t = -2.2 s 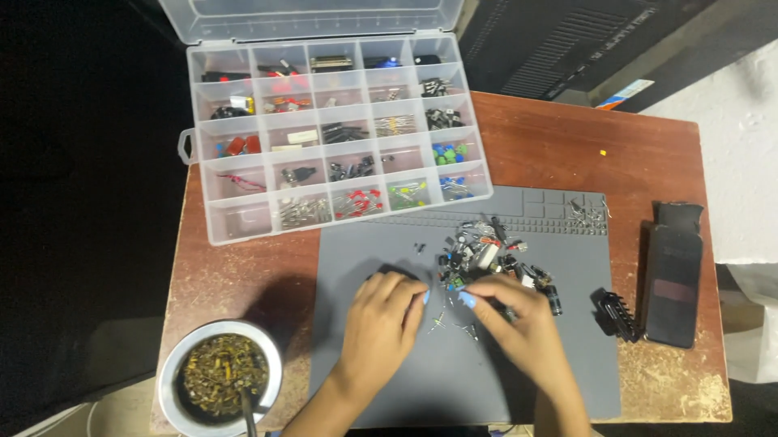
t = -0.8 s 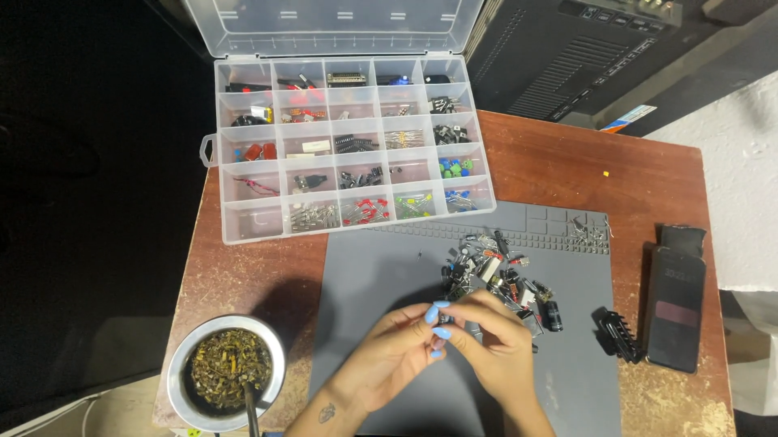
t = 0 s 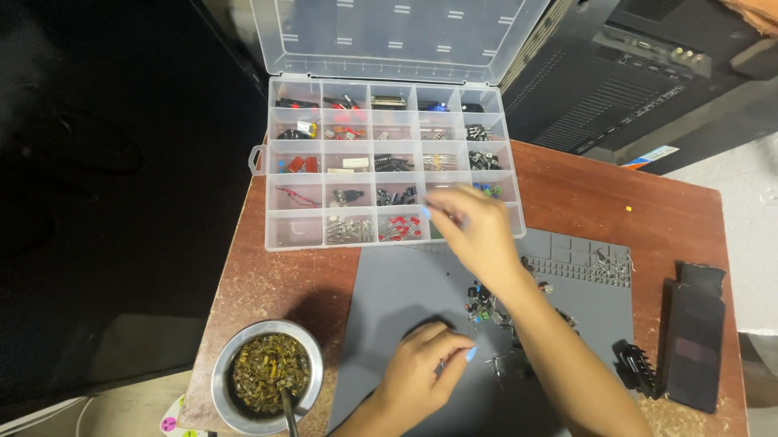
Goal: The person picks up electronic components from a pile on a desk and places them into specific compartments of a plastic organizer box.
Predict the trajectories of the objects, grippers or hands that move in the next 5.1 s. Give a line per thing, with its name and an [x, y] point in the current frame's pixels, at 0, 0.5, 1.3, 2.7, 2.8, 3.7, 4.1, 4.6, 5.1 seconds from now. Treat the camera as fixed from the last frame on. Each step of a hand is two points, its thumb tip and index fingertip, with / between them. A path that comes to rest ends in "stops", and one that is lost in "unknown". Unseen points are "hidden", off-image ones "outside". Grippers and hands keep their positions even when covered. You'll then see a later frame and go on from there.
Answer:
small round black component with leads: hidden hidden hidden hidden [460, 320] [457, 324] [452, 334] [453, 348] [464, 359]
left hand: [468, 351]/[470, 349] [463, 350]/[468, 348] [464, 351]/[469, 350] [456, 340]/[460, 335] [448, 331]/[454, 327] [428, 349]/[448, 323] [440, 349]/[444, 329] [445, 355]/[445, 340] [455, 364]/[453, 362]
right hand: [429, 209]/[425, 203] [451, 256]/[450, 256] [449, 274]/[452, 280] [474, 335]/[474, 310] [461, 349]/[459, 323] [482, 362]/[475, 336] [471, 368]/[469, 337] [463, 364]/[465, 351] [467, 367]/[472, 357]

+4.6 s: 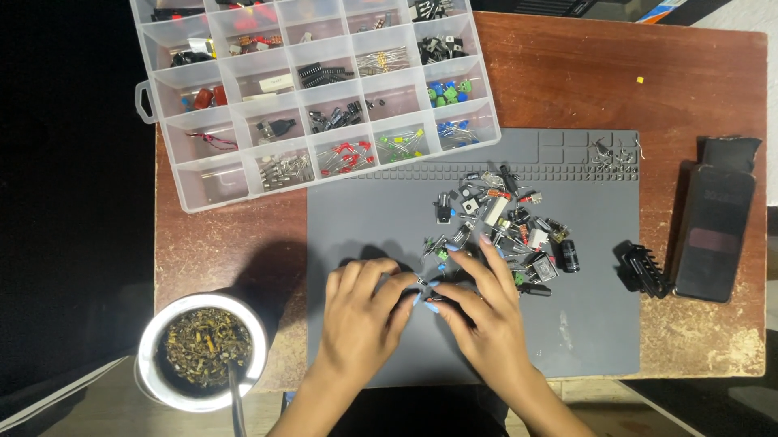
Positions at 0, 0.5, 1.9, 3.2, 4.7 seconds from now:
small round black component with leads: [422, 286] [433, 299] [434, 309] [225, 107] [436, 101]
left hand: [414, 296]/[413, 279] [422, 306]/[422, 303] [419, 320]/[415, 324] [422, 309]/[417, 308] [431, 312]/[422, 323]
right hand: [436, 301]/[436, 288] [437, 306]/[442, 295] [466, 304]/[458, 302] [229, 114]/[226, 119] [442, 116]/[442, 97]

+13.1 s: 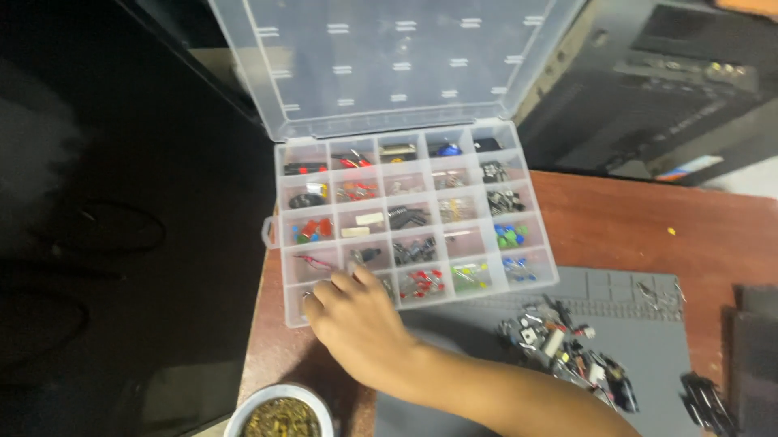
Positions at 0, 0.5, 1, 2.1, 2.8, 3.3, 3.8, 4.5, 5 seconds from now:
black three-legged power transistor: hidden [496, 309] [496, 309] [465, 318] [459, 353] [451, 381] [492, 151] hidden hidden
right hand: [332, 320]/[324, 316] [433, 433]/[439, 425] [491, 346]/[498, 325] [468, 315]/[474, 305] [460, 351]/[461, 339] [458, 371]/[455, 365] [501, 156]/[499, 151] [486, 158]/[490, 175] [526, 235]/[516, 227]

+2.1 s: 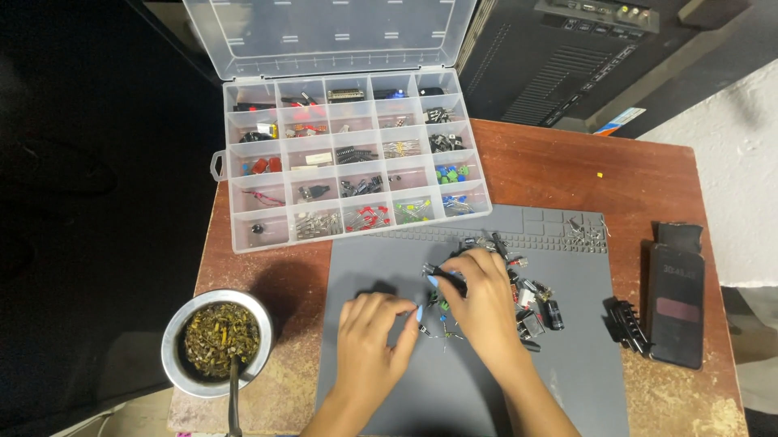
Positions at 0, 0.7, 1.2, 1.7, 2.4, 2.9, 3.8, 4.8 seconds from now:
black three-legged power transistor: [432, 271] [422, 291] [414, 313] [456, 115] hidden hidden hidden hidden
small black capacitor: hidden hidden hidden hidden hidden hidden [452, 333] [450, 353]
left hand: [414, 314]/[412, 312] [418, 320]/[415, 299] [414, 327]/[417, 320] [408, 317]/[412, 312] [408, 315]/[415, 308] [403, 311]/[410, 303] [436, 334]/[435, 332] [440, 354]/[453, 354]
right hand: [439, 278]/[444, 269] [430, 308]/[430, 297] [426, 324]/[424, 318] [468, 126]/[466, 122] [455, 131]/[459, 148] [488, 195]/[481, 191] [464, 349]/[466, 336] [452, 363]/[458, 344]

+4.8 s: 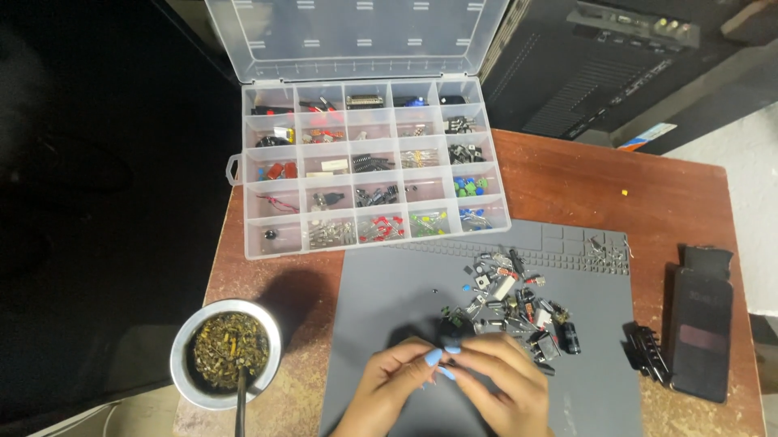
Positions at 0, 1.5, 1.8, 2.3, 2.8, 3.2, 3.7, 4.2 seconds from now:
small black capacitor: [445, 359] [410, 183] stops
green component with leads: hidden hidden [451, 315] [451, 320] [481, 299] [478, 174] hidden hidden
left hand: [436, 359]/[449, 359] [425, 343]/[429, 338] [425, 342]/[428, 338] [429, 343]/[432, 334] [444, 359]/[442, 346] [442, 351]/[440, 343] [425, 349]/[441, 337] [431, 341]/[433, 341]
right hand: [447, 369]/[453, 351] [460, 260]/[456, 246] [457, 330]/[457, 311] [453, 326]/[456, 318] [485, 313]/[486, 305] [486, 183]/[478, 170] [488, 276]/[484, 264] [479, 350]/[474, 343]

